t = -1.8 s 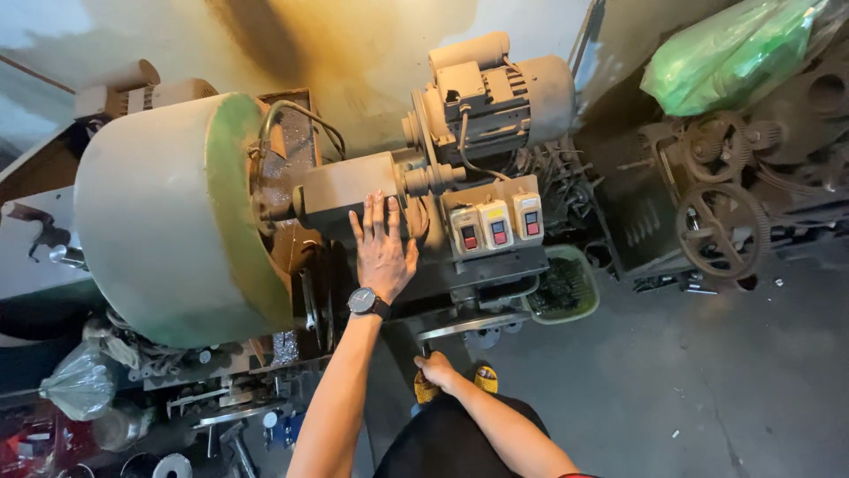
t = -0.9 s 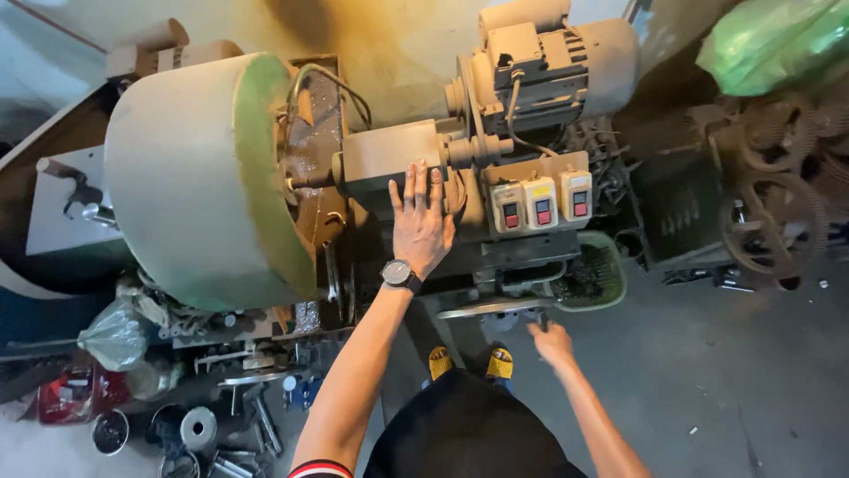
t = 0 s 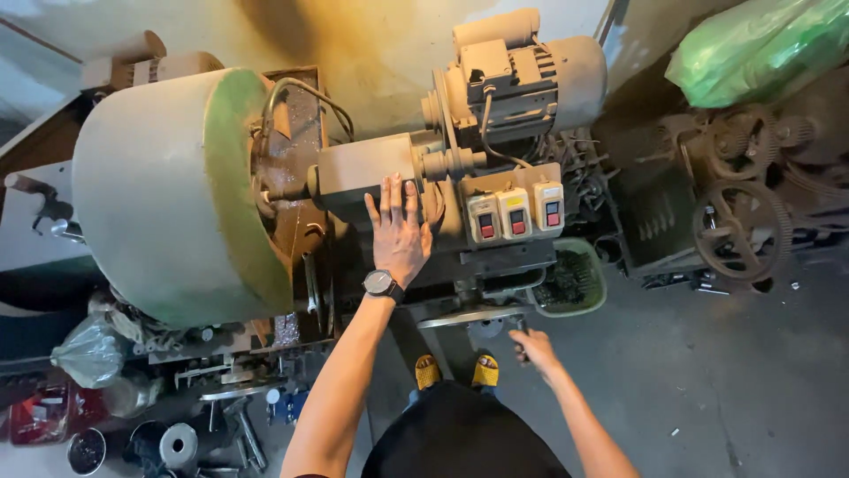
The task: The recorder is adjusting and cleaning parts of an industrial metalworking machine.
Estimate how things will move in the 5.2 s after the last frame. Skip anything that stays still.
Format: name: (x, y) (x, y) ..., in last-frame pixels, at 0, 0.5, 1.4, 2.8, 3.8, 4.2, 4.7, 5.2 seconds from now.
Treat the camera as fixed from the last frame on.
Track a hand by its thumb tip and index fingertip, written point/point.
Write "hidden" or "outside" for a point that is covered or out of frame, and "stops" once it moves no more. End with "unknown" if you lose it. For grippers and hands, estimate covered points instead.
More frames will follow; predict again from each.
right hand: (510, 334)/(514, 343) (497, 337)/(503, 347) (515, 336)/(519, 344) (518, 337)/(523, 345) (442, 351)/(445, 358) (520, 337)/(526, 346) (449, 349)/(453, 358) (469, 348)/(470, 352)

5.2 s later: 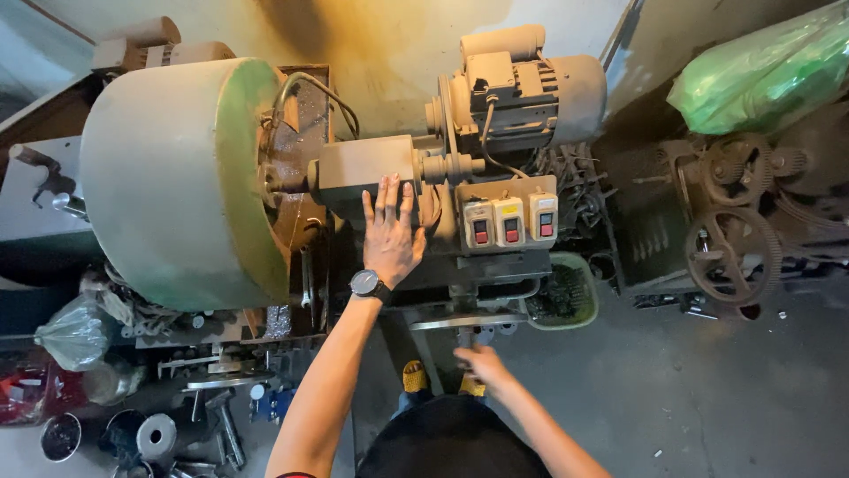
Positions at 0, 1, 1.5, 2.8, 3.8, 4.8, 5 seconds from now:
metal handwheel with crank handle: (468, 321) (474, 324) (465, 323) (464, 325) (465, 322) (465, 322) (466, 340)
grinding spindle carriage with motor and switches: (366, 166) (364, 169) (368, 169) (364, 169) (384, 166) (384, 166) (387, 176)
left hand: (421, 233)/(406, 185) (420, 238)/(404, 188) (423, 237)/(407, 187) (426, 232)/(406, 185) (488, 274)/(491, 234) (425, 230)/(410, 189) (424, 221)/(409, 178)
right hand: (458, 352)/(459, 356) (411, 353)/(416, 364) (498, 348)/(502, 355) (476, 354)/(477, 360) (521, 277)/(526, 237) (527, 337)/(543, 331) (486, 357)/(496, 355)

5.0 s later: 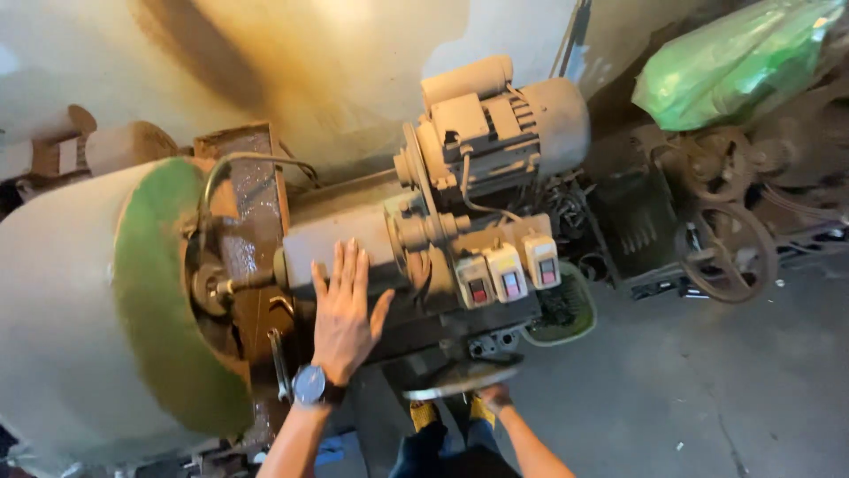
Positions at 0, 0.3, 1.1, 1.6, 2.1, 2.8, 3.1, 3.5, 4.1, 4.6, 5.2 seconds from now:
metal handwheel with crank handle: (462, 380) (462, 379) (447, 389) (437, 376) (447, 375) stops
large green-grey chuck guard: (113, 308) (113, 308) (113, 308) (113, 308) (113, 308) outside (105, 113) (135, 126) (161, 149) stops
grinding spindle carriage with motor and switches: (338, 246) (330, 253) (346, 250) (372, 224) (394, 229) stops
round steel chuck: (208, 288) (208, 288) (208, 288) (208, 288) (208, 288) (208, 288) (208, 288) (208, 288) (208, 288) (208, 288) (161, 302)
shiny cylindrical plug gauge: outside outside outside outside outside outside outside outside outside (176, 398) (238, 292)
left hand: (387, 292)/(361, 250) (393, 305)/(356, 254) (414, 309)/(383, 257) (414, 311)/(389, 270) (170, 430)/(86, 436) outside outside outside (23, 359)/outside (169, 421)/(167, 375) (90, 288)/(89, 270)
right hand: (487, 380)/(498, 376) (418, 423)/(424, 421) (415, 407)/(419, 391) (468, 399)/(470, 389) (381, 419)/(378, 411) (263, 407)/(264, 403) (252, 374)/(254, 366) (262, 355)/(263, 347) (230, 414)/(229, 386) (192, 415)/(198, 378) (239, 309)/(244, 291)

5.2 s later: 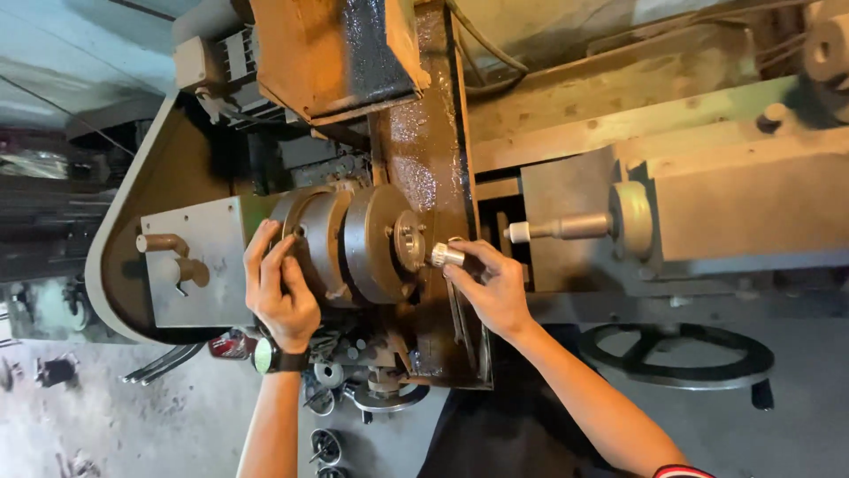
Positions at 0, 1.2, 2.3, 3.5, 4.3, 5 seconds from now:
round steel chuck: (345, 244) (353, 243) (352, 246) (340, 258) (334, 273) (318, 278)
shiny cylindrical plug gauge: (447, 256) (423, 236) (435, 242) (435, 242) (435, 242) hidden
long steel chuck key: (466, 325) (466, 325) (466, 325) (466, 325) (476, 330) (423, 321)
left hand: (295, 254)/(291, 233) (299, 250)/(292, 228) (297, 246)/(285, 213) (278, 270)/(244, 246) (314, 321)/(255, 314) (430, 224)/(433, 208)
right hand: (446, 273)/(447, 250) (431, 234)/(431, 211) (426, 157)/(387, 191) (461, 391)/(491, 359) (475, 356)/(474, 362) (404, 351)/(394, 334)

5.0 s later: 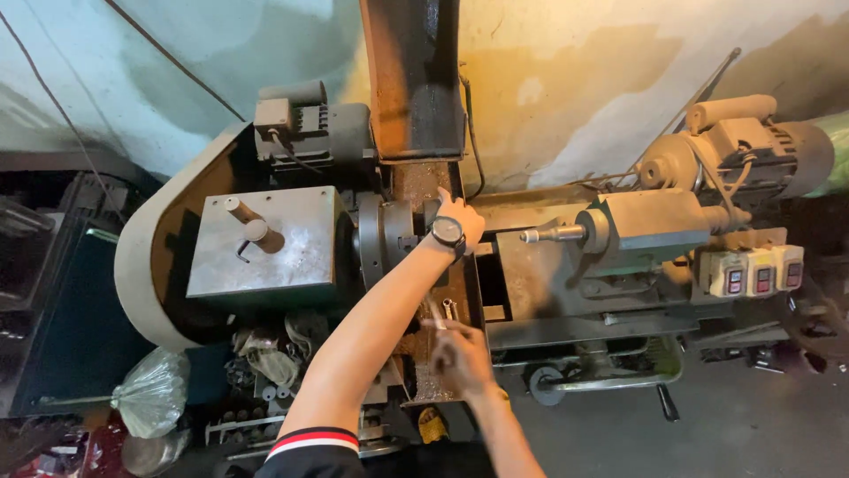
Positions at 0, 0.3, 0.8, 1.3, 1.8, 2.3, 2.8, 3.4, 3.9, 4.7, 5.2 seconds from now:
round steel chuck: (394, 239) (394, 239) (394, 239) (394, 239) (394, 239) (394, 239) (394, 239) (394, 239) (394, 239) (373, 261) (371, 256)
shiny cylindrical plug gauge: hidden hidden hidden (498, 213) (302, 246) (294, 245) stops
small toothed steel ring: hidden hidden hidden (486, 217) (305, 256) stops
long steel chuck key: (439, 325) (434, 335) (441, 338) (465, 348) stops
grey-brown cloth rag: (272, 356) (272, 356) (272, 356) (272, 356) (272, 356) (272, 360) (499, 357) (695, 418) (532, 344) (461, 271) (446, 262)
left hand: (466, 236)/(465, 229) (467, 238)/(464, 236) (470, 236)/(466, 237) (500, 223)/(494, 213) (308, 253)/(292, 237) (285, 368)/(275, 359) (404, 330)/(413, 311) (647, 441)/(645, 345) (665, 378)/(634, 377) (372, 201)/(347, 206) (382, 300)/(363, 290)
right hand: (436, 334)/(422, 326) (444, 336)/(429, 331) (452, 345)/(434, 335) (480, 370)/(484, 356) (465, 367)/(469, 351) (415, 402)/(412, 387) (585, 365)/(588, 341) (825, 384)/(785, 371) (674, 405)/(682, 345) (473, 271)/(473, 243) (464, 259)/(457, 232)

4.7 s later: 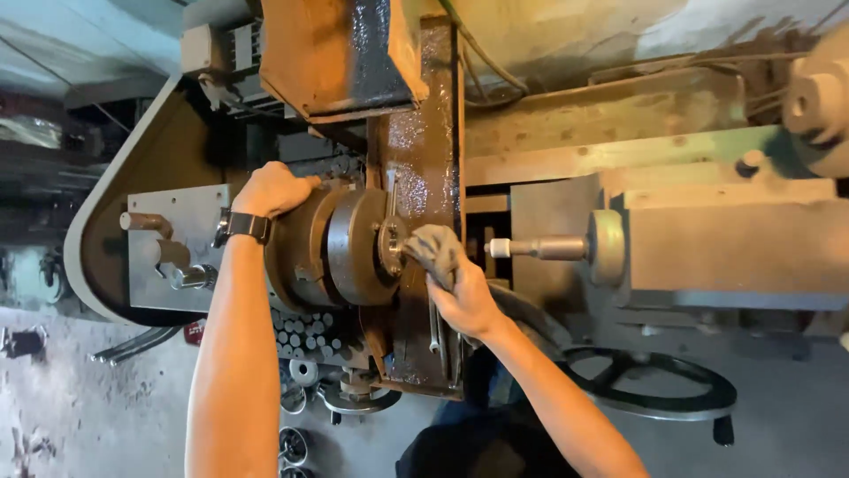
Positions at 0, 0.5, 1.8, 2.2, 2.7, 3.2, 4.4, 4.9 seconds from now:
round steel chuck: (332, 247) (328, 242) (350, 240) (294, 281) stops
shiny cylindrical plug gauge: (186, 279) (186, 279) (186, 279) (186, 279) (186, 279) (153, 364) outside (443, 384)
grey-brown cloth rag: (439, 255) (421, 246) (434, 246) (503, 348) (377, 379) (329, 388) (217, 337) (321, 316)
left hand: (314, 176)/(291, 183) (322, 314)/(301, 302) (298, 176)/(285, 178) (340, 377)/(340, 346) outside/(300, 476) (247, 438)/(252, 426) (34, 467)/outside (278, 349)/(277, 341)
right hand: (431, 280)/(434, 240) (417, 266)/(412, 224) (433, 268)/(415, 235) (478, 418)/(488, 418) (139, 371)/(140, 338) (135, 374)/(161, 357) outside (448, 392)/(447, 376)

